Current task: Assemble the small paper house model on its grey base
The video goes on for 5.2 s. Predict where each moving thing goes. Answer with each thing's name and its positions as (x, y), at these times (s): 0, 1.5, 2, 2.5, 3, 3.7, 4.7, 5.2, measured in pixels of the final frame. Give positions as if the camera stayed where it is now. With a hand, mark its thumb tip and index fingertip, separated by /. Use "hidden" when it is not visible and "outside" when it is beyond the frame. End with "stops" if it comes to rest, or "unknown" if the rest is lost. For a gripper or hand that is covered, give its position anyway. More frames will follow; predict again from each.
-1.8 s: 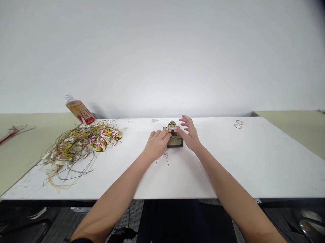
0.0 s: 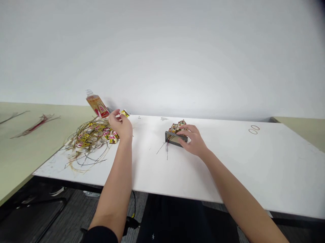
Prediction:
yellow window piece with striped awning and wires: hidden hidden hidden (119, 148) (124, 146) (163, 128) (199, 125) (200, 131)
right hand: (179, 139)/(177, 135) (179, 140)/(177, 135) (179, 140)/(178, 135) (179, 140)/(178, 135) (179, 140)/(177, 135) (176, 139)/(176, 133) (201, 120)/(199, 120) (196, 125)/(194, 127)

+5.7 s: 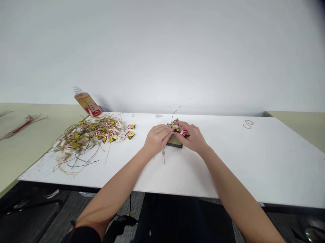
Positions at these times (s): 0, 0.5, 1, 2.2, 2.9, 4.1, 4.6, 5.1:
yellow window piece with striped awning and wires: (184, 134) (184, 132) (184, 134) (197, 127) (193, 128) (186, 133) (186, 131) (187, 129)
left hand: (172, 133)/(176, 130) (174, 135)/(179, 132) (175, 134)/(176, 132) (177, 147)/(175, 146) (175, 146)/(174, 145) (175, 142)/(175, 144) (178, 143)/(178, 149) (184, 162)/(182, 166)
right hand: (176, 132)/(175, 125) (178, 131)/(177, 131) (178, 132)/(177, 134) (196, 117)/(204, 121) (182, 131)/(189, 130) (176, 130)/(182, 131) (176, 131)/(182, 131) (178, 130)/(182, 126)

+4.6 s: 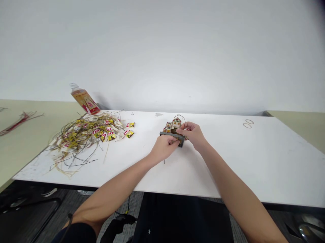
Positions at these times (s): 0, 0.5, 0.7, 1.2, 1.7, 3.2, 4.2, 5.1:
yellow window piece with striped awning and wires: (186, 130) (187, 128) (187, 128) (185, 129) (183, 131) (182, 132) (178, 132) (178, 133)
left hand: (179, 142)/(178, 148) (184, 162)/(183, 165) (185, 167)/(184, 169) (174, 142)/(170, 146) (169, 125)/(167, 133) (173, 135)/(175, 133) (174, 134)/(175, 132) (172, 136)/(178, 136)
right hand: (176, 130)/(182, 130) (178, 129)/(183, 125) (179, 130)/(183, 125) (180, 128)/(183, 125) (180, 126)/(182, 125) (182, 126)/(183, 124) (178, 132)/(177, 130) (182, 134)/(180, 136)

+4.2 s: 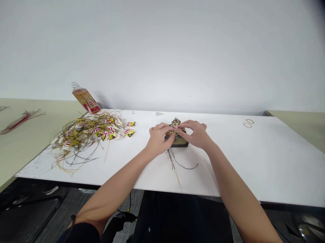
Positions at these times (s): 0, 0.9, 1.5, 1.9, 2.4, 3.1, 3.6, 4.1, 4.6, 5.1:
left hand: (174, 133)/(176, 132) (172, 136)/(178, 135) (173, 134)/(177, 133) (174, 131)/(177, 132) (172, 131)/(176, 133) (173, 139)/(176, 138) (174, 139)/(177, 135) (175, 140)/(176, 137) (177, 143)/(176, 139) (181, 141)/(179, 131)
right hand: (178, 131)/(177, 129) (182, 133)/(180, 135) (182, 132)/(179, 133) (182, 131)/(180, 132) (181, 132)/(179, 134) (181, 134)/(180, 137) (182, 130)/(180, 131) (182, 130)/(180, 132) (184, 129)/(184, 135) (184, 129)/(184, 135)

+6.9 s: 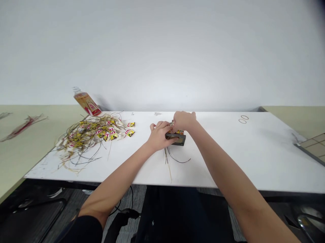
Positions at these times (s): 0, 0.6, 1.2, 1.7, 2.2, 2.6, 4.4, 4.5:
small paper house model on grey base: (175, 135) (172, 131) (172, 125) (171, 128) (163, 119) (169, 122) (170, 127) (171, 126)
yellow window piece with striped awning and wires: (179, 132) (174, 127) hidden hidden (167, 124) hidden (173, 130) (174, 130)
left hand: (177, 139)/(174, 133) (169, 134)/(166, 122) (165, 122)/(162, 119) (161, 116)/(162, 123) (165, 129)/(153, 113) (169, 134)/(157, 110) (172, 124)/(169, 129) (172, 124)/(169, 128)
right hand: (175, 132)/(177, 124) (177, 126)/(178, 128) (181, 121)/(180, 116) (178, 126)/(175, 122) (174, 130)/(183, 113) (170, 135)/(171, 118) unknown

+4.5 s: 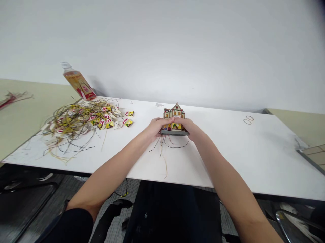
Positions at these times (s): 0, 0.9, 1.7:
small paper house model on grey base: (174, 120) (172, 116) (154, 106)
yellow window piece with striped awning and wires: (177, 124) (173, 121) (153, 108)
left hand: (176, 118)/(171, 122) (172, 124)/(168, 115) (148, 109)/(153, 108)
right hand: (170, 120)/(169, 121) (185, 107)/(171, 114) (208, 107)/(183, 111)

